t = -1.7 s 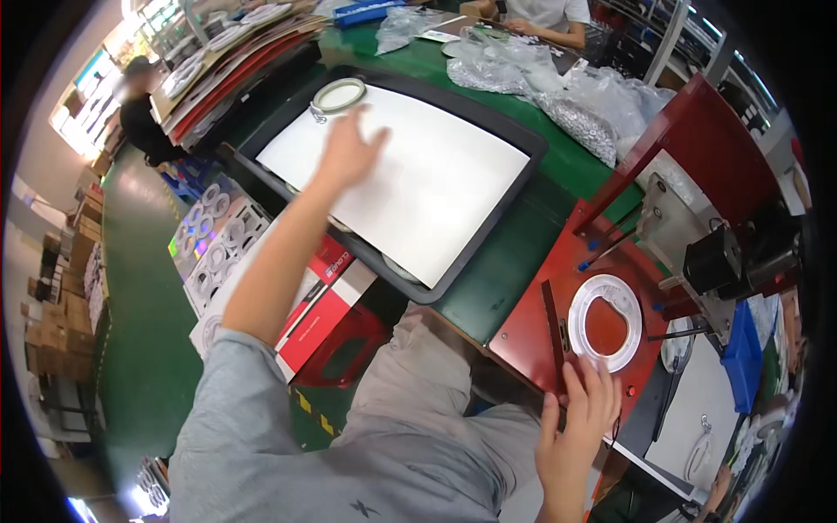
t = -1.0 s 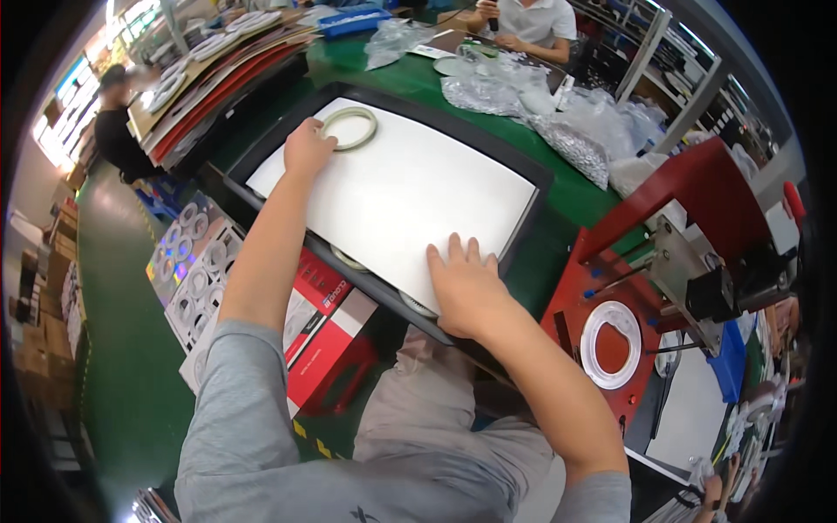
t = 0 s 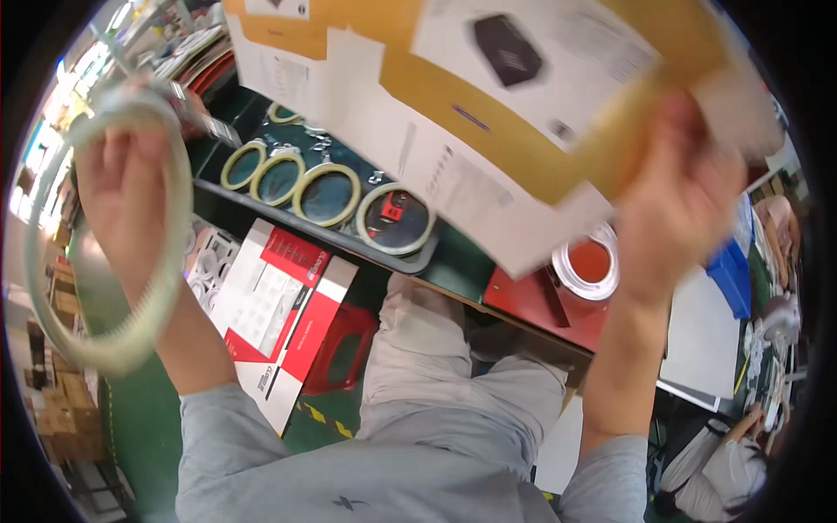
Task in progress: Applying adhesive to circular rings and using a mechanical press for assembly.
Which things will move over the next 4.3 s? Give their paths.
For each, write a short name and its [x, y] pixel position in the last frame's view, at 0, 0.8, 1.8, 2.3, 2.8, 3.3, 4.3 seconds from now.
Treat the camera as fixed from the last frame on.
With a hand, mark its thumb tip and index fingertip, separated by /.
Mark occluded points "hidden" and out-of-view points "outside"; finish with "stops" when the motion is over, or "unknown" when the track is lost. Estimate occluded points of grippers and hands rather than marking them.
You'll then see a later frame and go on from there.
translucent toothed ring: [109, 235] [515, 398] [570, 376] [589, 393] [583, 360] [594, 382] [552, 323]
white cardboard sheet with printed underside: [484, 111] [567, 522] [651, 397] stops
black adhesive brush: [660, 306] [660, 306] [660, 306] [660, 306] [660, 306] [660, 306] [668, 284]
left hand: [139, 125]/[128, 96] [507, 353]/[532, 347] [532, 363]/[541, 340] [545, 403]/[559, 379] [530, 356]/[541, 333] [516, 387]/[532, 361] [504, 328]/[515, 305]
right hand: [672, 103]/[676, 89] outside [574, 408]/[558, 398] [572, 421]/[584, 400] [589, 380]/[618, 340] [606, 390]/[607, 387] [665, 302]/[667, 304]

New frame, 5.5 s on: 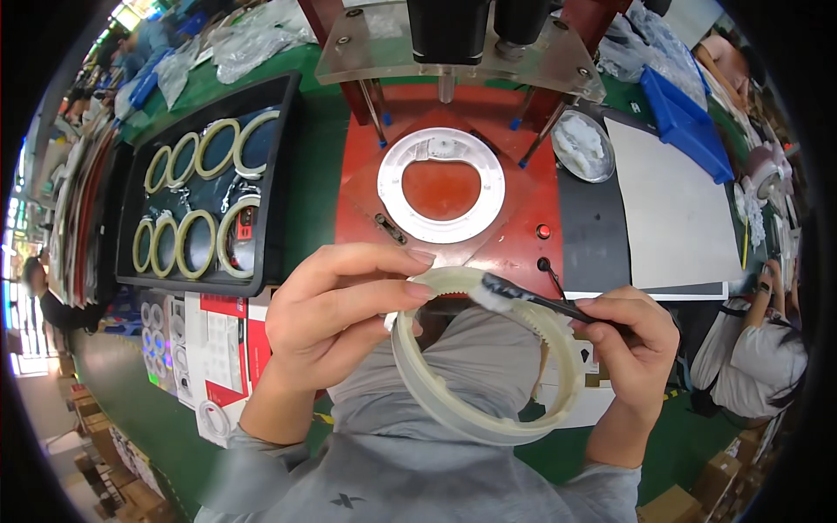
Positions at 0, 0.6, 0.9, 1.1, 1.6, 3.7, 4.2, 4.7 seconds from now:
translucent toothed ring: [487, 356] [453, 369] [468, 388] [454, 365] [430, 333] [450, 159] [457, 162] [431, 175]
black adhesive brush: [549, 303] [543, 344] [548, 425] [537, 372] [608, 204] [591, 210] stops
left hand: [397, 316]/[415, 289] [376, 341]/[387, 323] [423, 385]/[450, 383] [392, 378]/[419, 366] [357, 323]/[370, 289] [473, 201]/[450, 162] [464, 202]/[443, 159] [453, 199]/[429, 161]
right hand: [585, 329]/[584, 304] [611, 376]/[600, 351] [608, 420]/[594, 407] [612, 339]/[593, 333] [620, 224]/[625, 215] unknown

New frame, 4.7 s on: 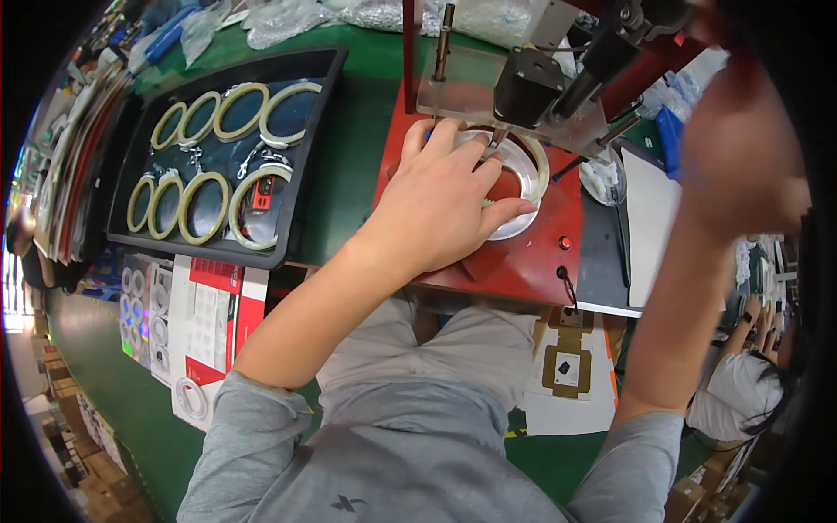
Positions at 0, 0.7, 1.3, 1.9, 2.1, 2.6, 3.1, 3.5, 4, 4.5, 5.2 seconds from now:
translucent toothed ring: [497, 177] [526, 176] [526, 176] [522, 177] [521, 178] [521, 174] [521, 175] [524, 179] [512, 185] [516, 186] [508, 188]
left hand: [518, 205]/[501, 163] [413, 209]/[405, 175] [411, 207]/[404, 175] [487, 225]/[494, 213] [482, 227]/[489, 218] [466, 226]/[467, 217] [456, 256]/[478, 225] [461, 260]/[483, 224] [455, 238]/[460, 206] [475, 172]/[483, 160] [475, 169]/[490, 161]

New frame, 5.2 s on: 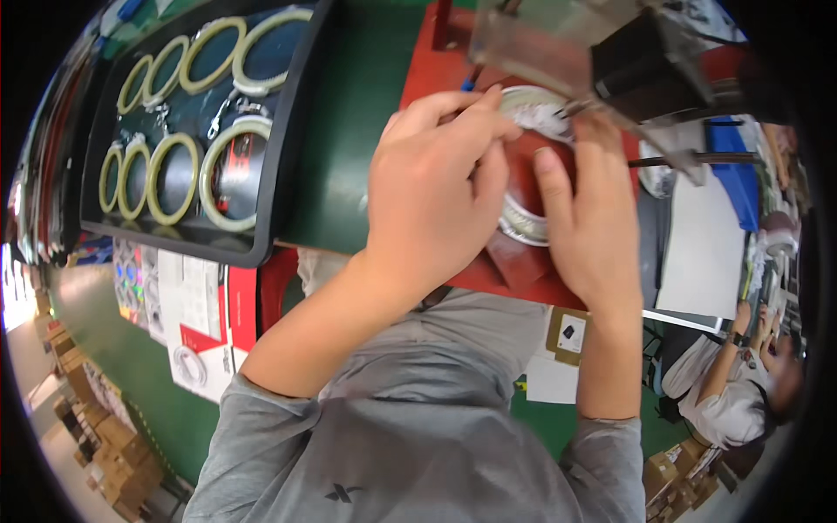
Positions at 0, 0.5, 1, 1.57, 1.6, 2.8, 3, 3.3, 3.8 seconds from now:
translucent toothed ring: [534, 163] [537, 163] [541, 166] [624, 256] [649, 249] [726, 304] [726, 304] [726, 304] hidden
white ring housing: [534, 166] [537, 164] [541, 166] [625, 254] [649, 248] [726, 304] [726, 304] [726, 304] hidden
white ring housing: [191, 365] [191, 365] [191, 365] [191, 365] [191, 365] [343, 380] [517, 198] [537, 170] [539, 167]
left hand: [490, 134]/[511, 127] [492, 138]/[472, 106] [504, 156]/[479, 136] [504, 333]/[508, 296] [496, 330]/[500, 300] [335, 400]/[334, 339] [508, 268]/[548, 238] [516, 235]/[553, 210] [269, 141]/[289, 116]

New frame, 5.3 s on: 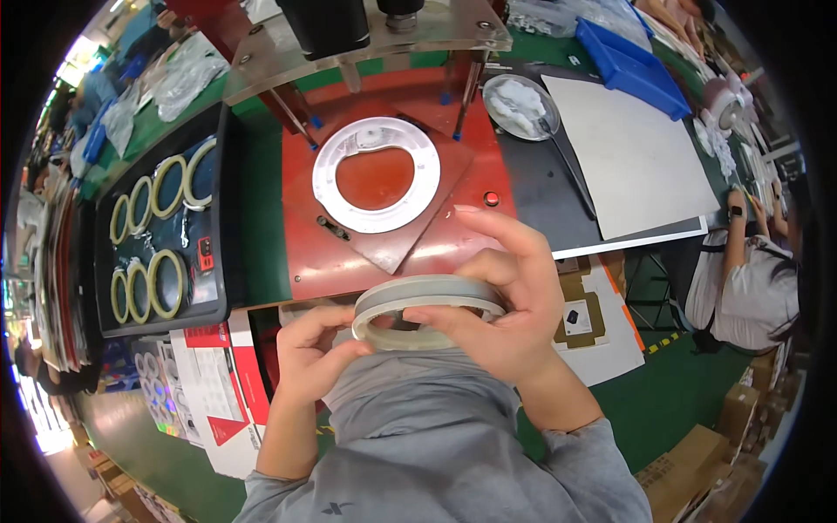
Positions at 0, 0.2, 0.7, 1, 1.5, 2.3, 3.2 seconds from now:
black adhesive brush: [570, 173] [570, 173] [571, 152] [557, 112] [584, 152] [448, 278] [563, 214]
translucent toothed ring: [429, 312] [429, 296] [408, 275] [404, 280] [404, 328] [425, 352] [406, 357]
left hand: [365, 348]/[361, 315] [366, 326]/[365, 291] [354, 301]/[354, 271] [353, 303]/[354, 272] [342, 317]/[343, 293] [342, 321]/[336, 295] [338, 372]/[351, 359]
right hand: [415, 314]/[465, 209] [459, 286]/[469, 211] [581, 172]/[589, 173] [573, 128]/[576, 127] [615, 180]/[605, 175] [526, 292]/[508, 269] [614, 237]/[589, 230]

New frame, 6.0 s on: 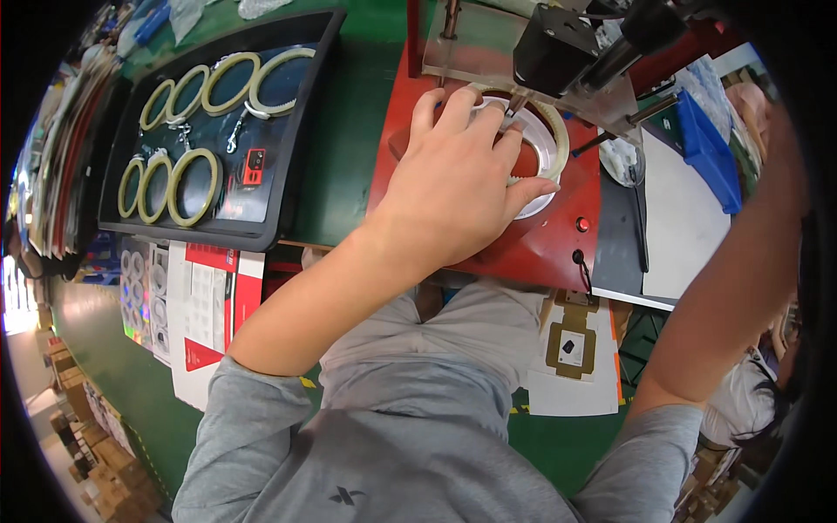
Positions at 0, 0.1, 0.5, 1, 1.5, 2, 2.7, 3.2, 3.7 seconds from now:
translucent toothed ring: [513, 141] [457, 136] [484, 135] [484, 135] [484, 135] [481, 137] [480, 137] [480, 135] [488, 138]
left hand: [485, 203]/[462, 149] [494, 174]/[466, 129] [363, 178]/[360, 131] [312, 184]/[275, 123] [315, 176]/[291, 122] [457, 198]/[463, 187] [430, 205]/[429, 196] [425, 231]/[441, 201] [418, 230]/[444, 188]

